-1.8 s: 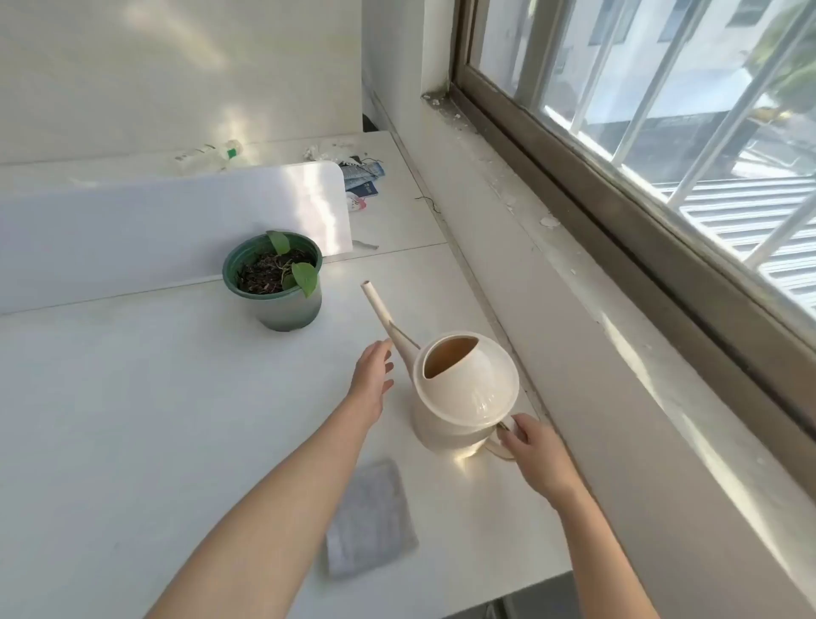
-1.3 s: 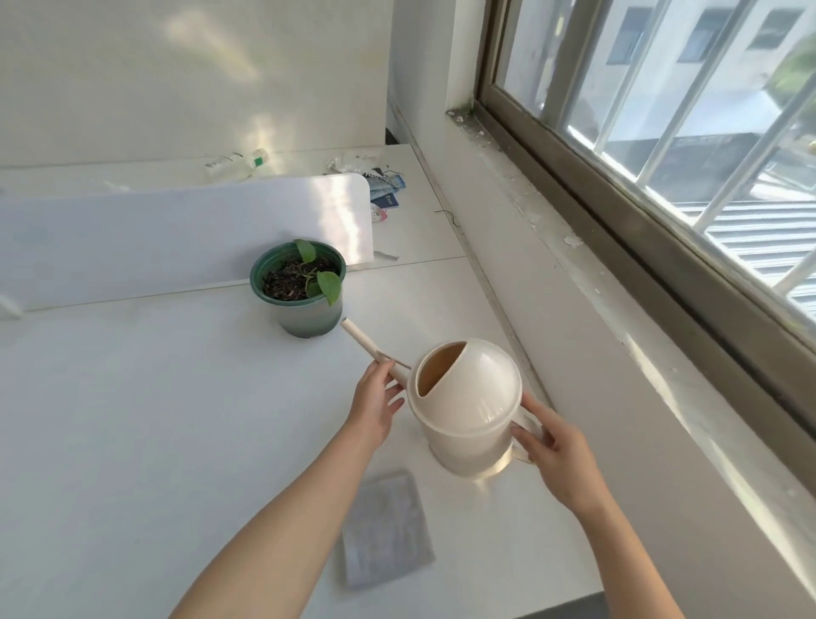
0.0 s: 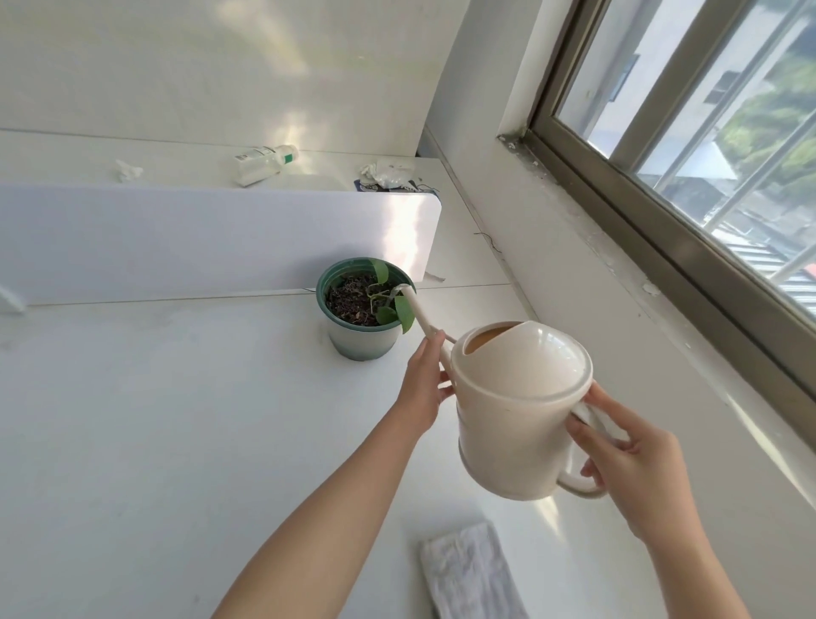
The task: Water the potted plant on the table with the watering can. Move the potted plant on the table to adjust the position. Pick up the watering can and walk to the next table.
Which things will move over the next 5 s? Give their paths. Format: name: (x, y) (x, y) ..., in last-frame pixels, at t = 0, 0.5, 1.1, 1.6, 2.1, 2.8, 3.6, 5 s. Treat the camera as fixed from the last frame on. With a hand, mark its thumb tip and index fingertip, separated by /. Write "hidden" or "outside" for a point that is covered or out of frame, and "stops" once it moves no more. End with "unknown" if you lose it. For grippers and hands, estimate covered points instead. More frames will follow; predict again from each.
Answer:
cream watering can: (519, 408) (484, 397) (462, 442) (369, 479) (350, 486) (346, 479) (346, 479) (352, 486)
left hand: (445, 330)/(455, 345) (414, 328)/(416, 348) (357, 391)/(366, 388) (243, 469)/(254, 463) (236, 490)/(249, 483) (325, 270)/(326, 286) (341, 273)/(323, 287) (220, 484)/(224, 464)
right hand: (568, 423)/(573, 373) (527, 408)/(531, 360) (517, 474)/(512, 434) (433, 492)/(417, 442) (418, 478)/(405, 445) (423, 302)/(411, 291) (429, 283)/(406, 279) (430, 485)/(422, 491)

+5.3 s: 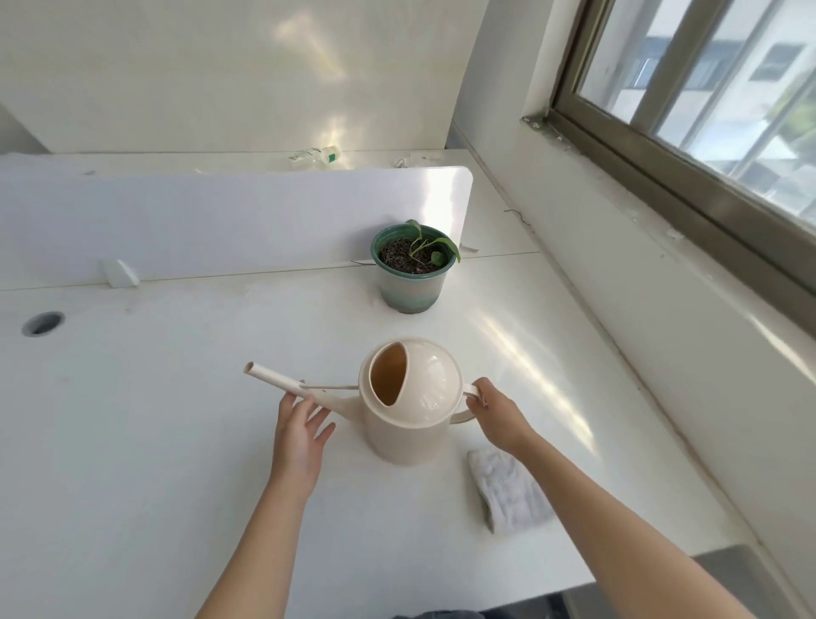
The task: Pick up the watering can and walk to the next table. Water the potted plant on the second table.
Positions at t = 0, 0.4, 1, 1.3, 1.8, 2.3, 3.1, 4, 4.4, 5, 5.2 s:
cream watering can: (409, 400) (414, 412) outside outside hidden hidden hidden hidden outside outside outside
left hand: (311, 394)/(312, 378) (287, 399)/(298, 389) outside unknown
right hand: (471, 396)/(473, 402) (473, 406)/(482, 416) outside outside unknown

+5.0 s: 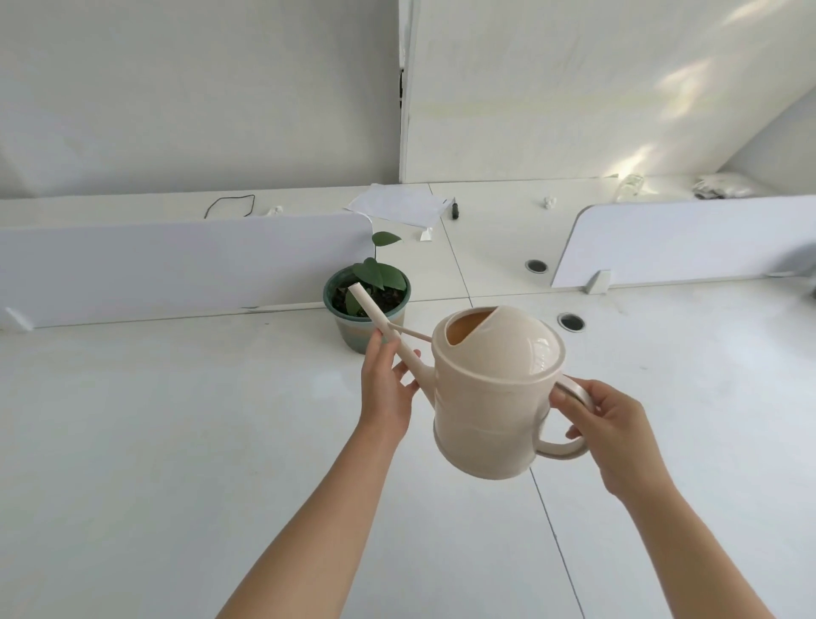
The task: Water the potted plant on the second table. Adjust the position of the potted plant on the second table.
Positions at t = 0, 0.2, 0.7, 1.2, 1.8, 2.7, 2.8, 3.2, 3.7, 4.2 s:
cream watering can: (493, 391) (482, 388) (463, 383) (508, 388) (468, 379) (442, 466) (428, 474) (389, 480) (373, 493) (367, 538)
left hand: (400, 336)/(405, 324) (391, 329)/(398, 322) (376, 325)/(382, 320) (415, 321)/(420, 325) (380, 320)/(386, 318) (321, 421)/(327, 406) (302, 437)/(307, 419) (253, 476)/(256, 456) (236, 497)/(235, 474) (287, 350)/(295, 347)
right hand: (551, 388)/(549, 383) (521, 379)/(521, 377) (475, 362)/(472, 359) (521, 363)/(517, 363) (479, 357)/(476, 353) (481, 494)/(479, 496) (468, 501)/(464, 501) (432, 508)/(426, 501) (417, 507)/(416, 502) (424, 342)/(414, 336)

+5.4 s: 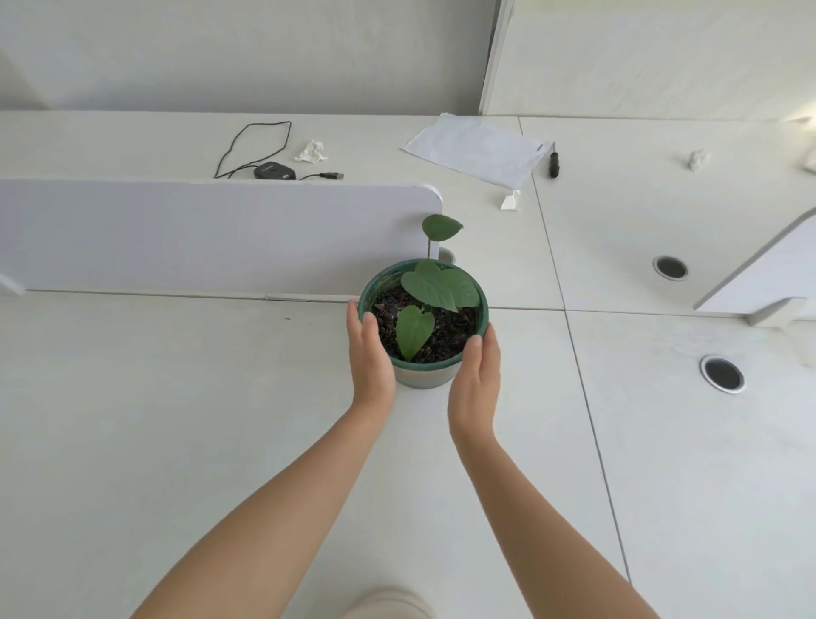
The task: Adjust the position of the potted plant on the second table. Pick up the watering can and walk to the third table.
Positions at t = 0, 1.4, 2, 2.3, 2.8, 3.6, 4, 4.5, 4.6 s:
cream watering can: (386, 605) (424, 547) (413, 561) outside outside outside outside outside outside
left hand: (365, 313)/(350, 297) outside/(147, 588) outside outside unknown
right hand: (472, 336)/(481, 315) outside outside outside unknown

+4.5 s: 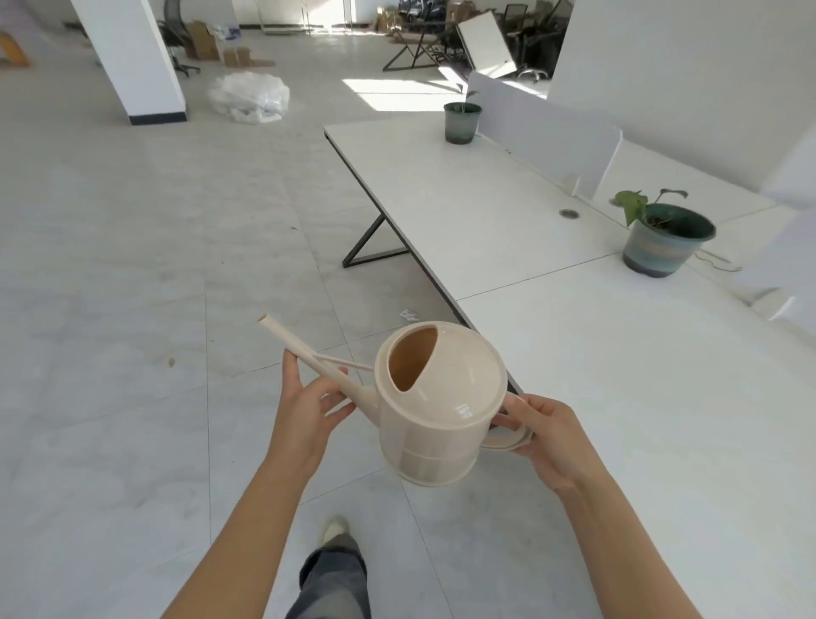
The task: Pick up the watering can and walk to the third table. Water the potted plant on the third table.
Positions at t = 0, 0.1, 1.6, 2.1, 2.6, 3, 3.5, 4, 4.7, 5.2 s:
cream watering can: (437, 401) (439, 376) (590, 284) (633, 281) (640, 273) (654, 286) (684, 285) (660, 274) (651, 309) (597, 325)
left hand: (345, 376)/(297, 331) (353, 347)/(312, 303) (571, 209)/(581, 203) (633, 204)/(641, 222) (643, 206)/(646, 216) (658, 219)/(657, 228) (690, 217)/(681, 222) (660, 212)/(655, 217) (663, 234)/(660, 243) (587, 240)/(597, 237)
right hand: (501, 400)/(501, 421) (494, 370)/(491, 389) (620, 257)/(596, 249) (645, 237)/(625, 232) (652, 221)/(635, 215) (670, 228)/(654, 224) (697, 226)/(681, 226) (671, 219)/(658, 217) (655, 256)/(638, 256) (610, 302)/(599, 279)

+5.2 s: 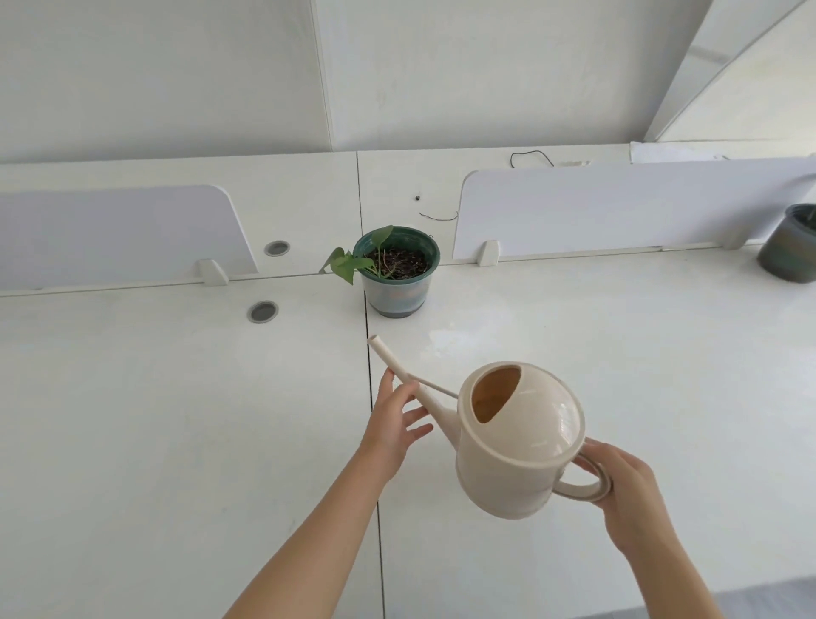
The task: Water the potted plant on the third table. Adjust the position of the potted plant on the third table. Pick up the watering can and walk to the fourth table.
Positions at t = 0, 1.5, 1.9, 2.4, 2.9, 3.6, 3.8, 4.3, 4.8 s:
cream watering can: (516, 438) (404, 452) (404, 452) (404, 452) (404, 452) (404, 452) (404, 452) (419, 447) (411, 447)
left hand: (419, 380)/(408, 356) (309, 345)/(305, 326) (361, 274)/(364, 270) (373, 274)/(366, 265) (402, 302)/(378, 267) (276, 407)/(282, 395) (233, 451)/(243, 437) (280, 431)/(273, 408) (283, 446)/(262, 412)
right hand: (575, 447)/(557, 448) (459, 334)/(452, 330) (442, 266)/(440, 258) (440, 247)/(441, 243) (444, 254)/(437, 252) (495, 374)/(472, 367) (484, 418)/(461, 430) (468, 442)/(460, 464) (465, 441)/(453, 444)

